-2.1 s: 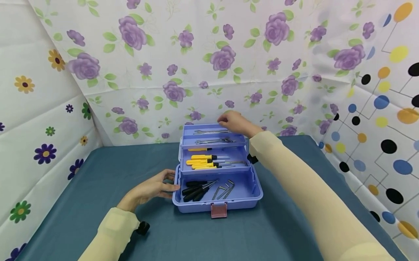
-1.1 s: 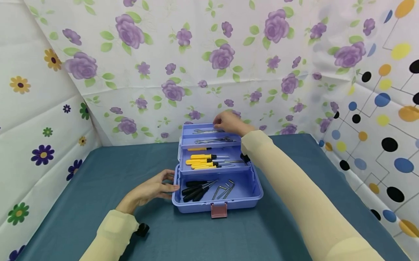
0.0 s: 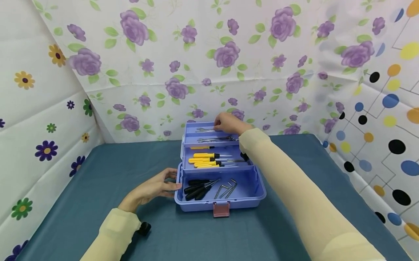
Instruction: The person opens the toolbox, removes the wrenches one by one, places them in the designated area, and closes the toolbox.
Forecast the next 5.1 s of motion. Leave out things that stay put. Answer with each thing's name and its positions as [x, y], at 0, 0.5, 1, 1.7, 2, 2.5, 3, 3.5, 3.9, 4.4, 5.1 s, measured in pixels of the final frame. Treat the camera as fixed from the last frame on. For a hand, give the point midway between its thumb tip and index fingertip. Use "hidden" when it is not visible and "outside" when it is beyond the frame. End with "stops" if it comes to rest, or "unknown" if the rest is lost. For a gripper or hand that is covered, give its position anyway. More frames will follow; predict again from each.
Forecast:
large silver open-end wrench: [215, 130] [215, 130] [214, 129] [215, 130] [216, 130] [215, 128] [215, 126] [216, 121] [226, 119] [241, 120] [256, 125]
right hand: [212, 129] [213, 129] [212, 130] [213, 129] [213, 129] [212, 130] [212, 128] [214, 124] [223, 120] [235, 122] [247, 121]

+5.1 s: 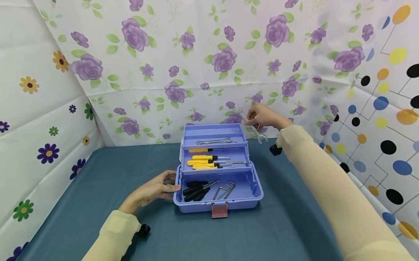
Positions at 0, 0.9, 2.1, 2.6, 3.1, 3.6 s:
large silver open-end wrench: [253, 127] [266, 130] [280, 140] [285, 146] [291, 152] [295, 156]
right hand: [244, 123] [258, 128] [273, 136] [277, 142] [283, 149] [287, 153]

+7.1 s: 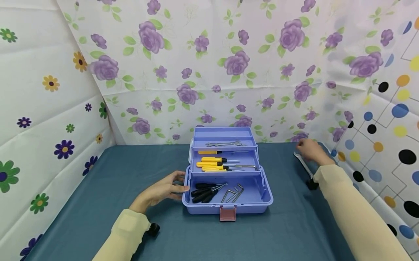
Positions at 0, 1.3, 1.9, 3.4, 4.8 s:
right hand: [291, 147] [254, 128] [242, 131] [224, 136] [221, 143]

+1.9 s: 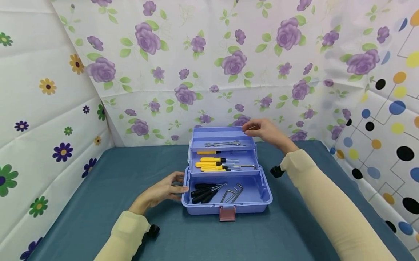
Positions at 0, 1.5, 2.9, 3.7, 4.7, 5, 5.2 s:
smaller silver open-end wrench: [222, 144] [222, 144] [222, 144] [221, 145] [223, 142] [224, 137] [226, 135]
right hand: [241, 131] [222, 136] [219, 143] [220, 142] [223, 141] [223, 138] [225, 136]

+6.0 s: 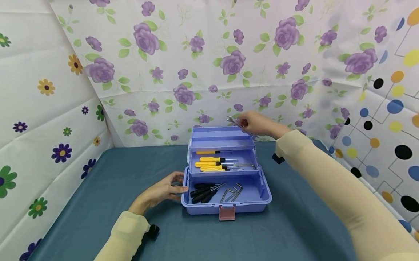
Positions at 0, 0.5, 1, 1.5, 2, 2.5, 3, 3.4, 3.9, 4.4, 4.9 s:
smaller silver open-end wrench: [242, 127] [256, 127] [268, 128] [275, 134] [282, 141] [287, 151] [287, 156] [287, 160] [289, 162] stops
right hand: [239, 129] [250, 127] [263, 128] [270, 135] [277, 141] [281, 149] [282, 154] [282, 158] [284, 160] [286, 164] [287, 164]

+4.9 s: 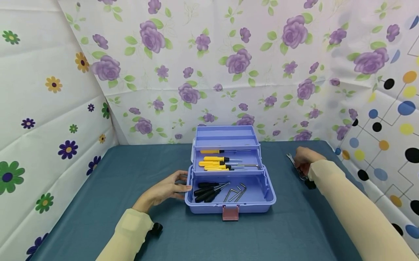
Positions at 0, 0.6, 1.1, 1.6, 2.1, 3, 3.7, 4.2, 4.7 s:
right hand: [292, 165] [291, 165] [291, 165] [291, 159] [284, 148] [268, 135] [246, 130] [233, 135] [226, 138]

